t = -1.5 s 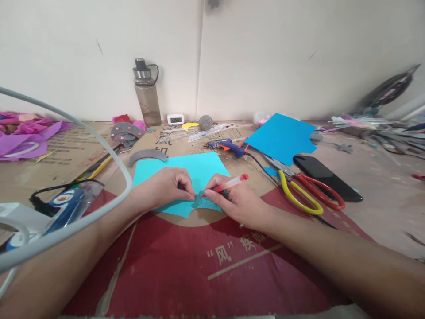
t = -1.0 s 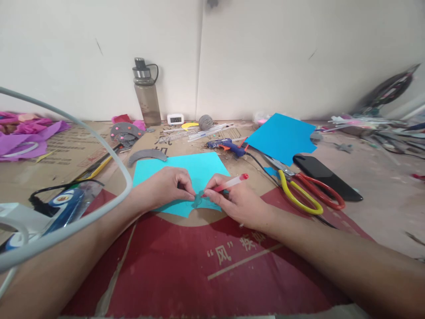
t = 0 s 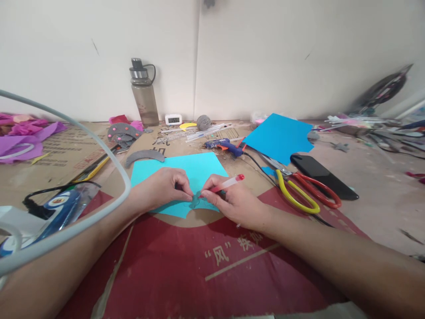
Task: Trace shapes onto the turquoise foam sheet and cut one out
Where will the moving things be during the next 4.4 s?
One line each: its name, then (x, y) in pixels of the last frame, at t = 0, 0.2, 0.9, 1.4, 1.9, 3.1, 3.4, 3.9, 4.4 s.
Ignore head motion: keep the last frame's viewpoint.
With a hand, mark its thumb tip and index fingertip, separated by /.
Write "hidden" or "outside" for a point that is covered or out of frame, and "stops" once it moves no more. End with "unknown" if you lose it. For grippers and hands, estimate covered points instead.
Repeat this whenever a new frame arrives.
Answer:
right hand: (203, 192)/(203, 197) (202, 193)/(204, 198) (203, 194)/(205, 199) (204, 195)/(205, 201) (204, 196)/(206, 203) (202, 199)/(204, 204) (202, 200)/(204, 204) stops

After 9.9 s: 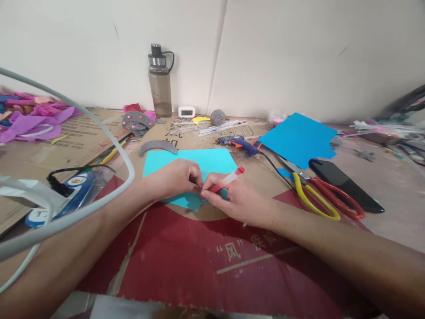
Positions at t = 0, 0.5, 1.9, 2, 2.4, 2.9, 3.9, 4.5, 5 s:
red and white pen: (224, 183) (225, 183) (222, 182) (222, 182) (223, 181) (238, 168) (239, 178) (238, 178) (235, 176)
left hand: (201, 192)/(198, 192) (201, 192)/(199, 192) (201, 193)/(199, 192) (201, 192)/(198, 192) (201, 193)/(195, 192) (204, 194)/(202, 192) (202, 191)/(201, 191) (213, 202)/(205, 200) (233, 241)/(216, 215)
right hand: (203, 193)/(207, 199) (203, 193)/(207, 199) (200, 191)/(203, 197) (200, 191)/(203, 196) (200, 190)/(203, 195) (215, 170)/(216, 177) (217, 181)/(215, 187) (216, 180)/(215, 187) (214, 179)/(214, 185)

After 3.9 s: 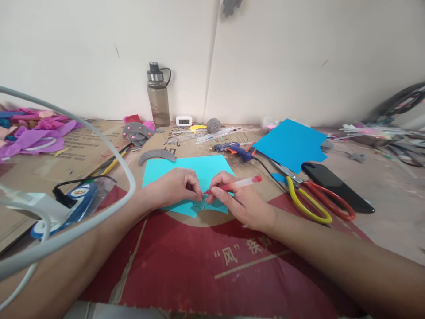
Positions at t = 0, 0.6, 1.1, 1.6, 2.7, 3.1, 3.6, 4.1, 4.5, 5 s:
red and white pen: (234, 185) (233, 185) (231, 183) (226, 181) (221, 178) (217, 184) stops
left hand: (200, 198)/(199, 199) (211, 209)/(203, 207) (231, 247)/(214, 221) (225, 238)/(214, 220) (219, 234)/(215, 217) (220, 232)/(216, 216) (219, 230)/(216, 215) stops
right hand: (213, 189)/(212, 194) (213, 188)/(212, 194) (211, 186)/(211, 192) (206, 185)/(205, 192) (202, 182)/(203, 189) (198, 189)/(199, 197) stops

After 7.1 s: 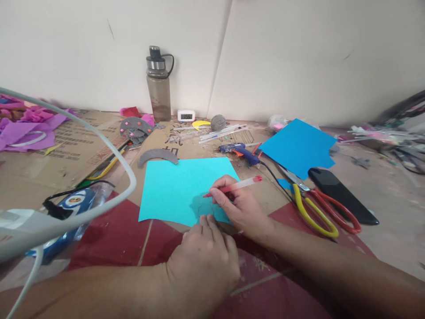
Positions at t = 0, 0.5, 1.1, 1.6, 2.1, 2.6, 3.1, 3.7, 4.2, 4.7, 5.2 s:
red and white pen: (233, 187) (238, 195) (235, 194) (233, 184) (229, 189) (227, 191) (226, 190) (228, 190) stops
left hand: (228, 246)/(221, 230) (232, 240)/(219, 234) (225, 226)/(215, 227) (225, 236)/(214, 230) (223, 240)/(215, 231) (222, 242)/(216, 230) (223, 241)/(216, 232) (224, 241)/(215, 233) (224, 241)/(215, 234) (223, 239)/(215, 232) (225, 237)/(214, 231)
right hand: (213, 190)/(211, 197) (218, 197)/(216, 200) (218, 196)/(215, 204) (214, 188)/(214, 194) (210, 194)/(210, 200) (209, 197)/(208, 202) (208, 196)/(208, 202) (210, 194)/(211, 201) (213, 195)/(215, 202) (213, 195)/(216, 203) (215, 194)/(220, 202)

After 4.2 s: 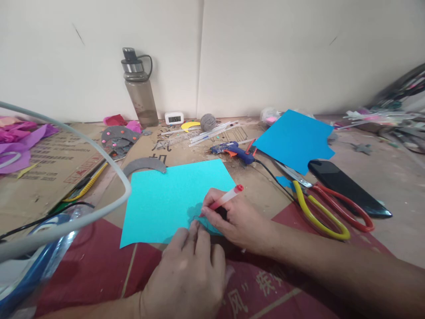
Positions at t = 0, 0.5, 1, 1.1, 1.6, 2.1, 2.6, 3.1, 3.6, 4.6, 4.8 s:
red and white pen: (222, 200) (222, 199) (223, 198) (223, 198) (224, 199) (225, 199) (230, 189) (232, 182) (245, 189) (225, 206) (223, 205)
left hand: (221, 261)/(210, 253) (220, 258)/(211, 251) (222, 258)/(209, 249) (223, 259)/(209, 251) (222, 258)/(209, 252) (215, 258)/(209, 252) (222, 260)/(211, 252) (194, 216)/(199, 221) (182, 215)/(183, 216) (182, 217)/(186, 214) (181, 217)/(186, 213)
right hand: (203, 208)/(206, 216) (204, 208)/(208, 217) (206, 207)/(211, 215) (206, 207)/(211, 215) (208, 207)/(215, 214) (210, 210)/(217, 217) (212, 197)/(216, 204) (212, 188)/(216, 195) (221, 188)/(213, 189) (203, 216)/(202, 218) (202, 215)/(201, 218)

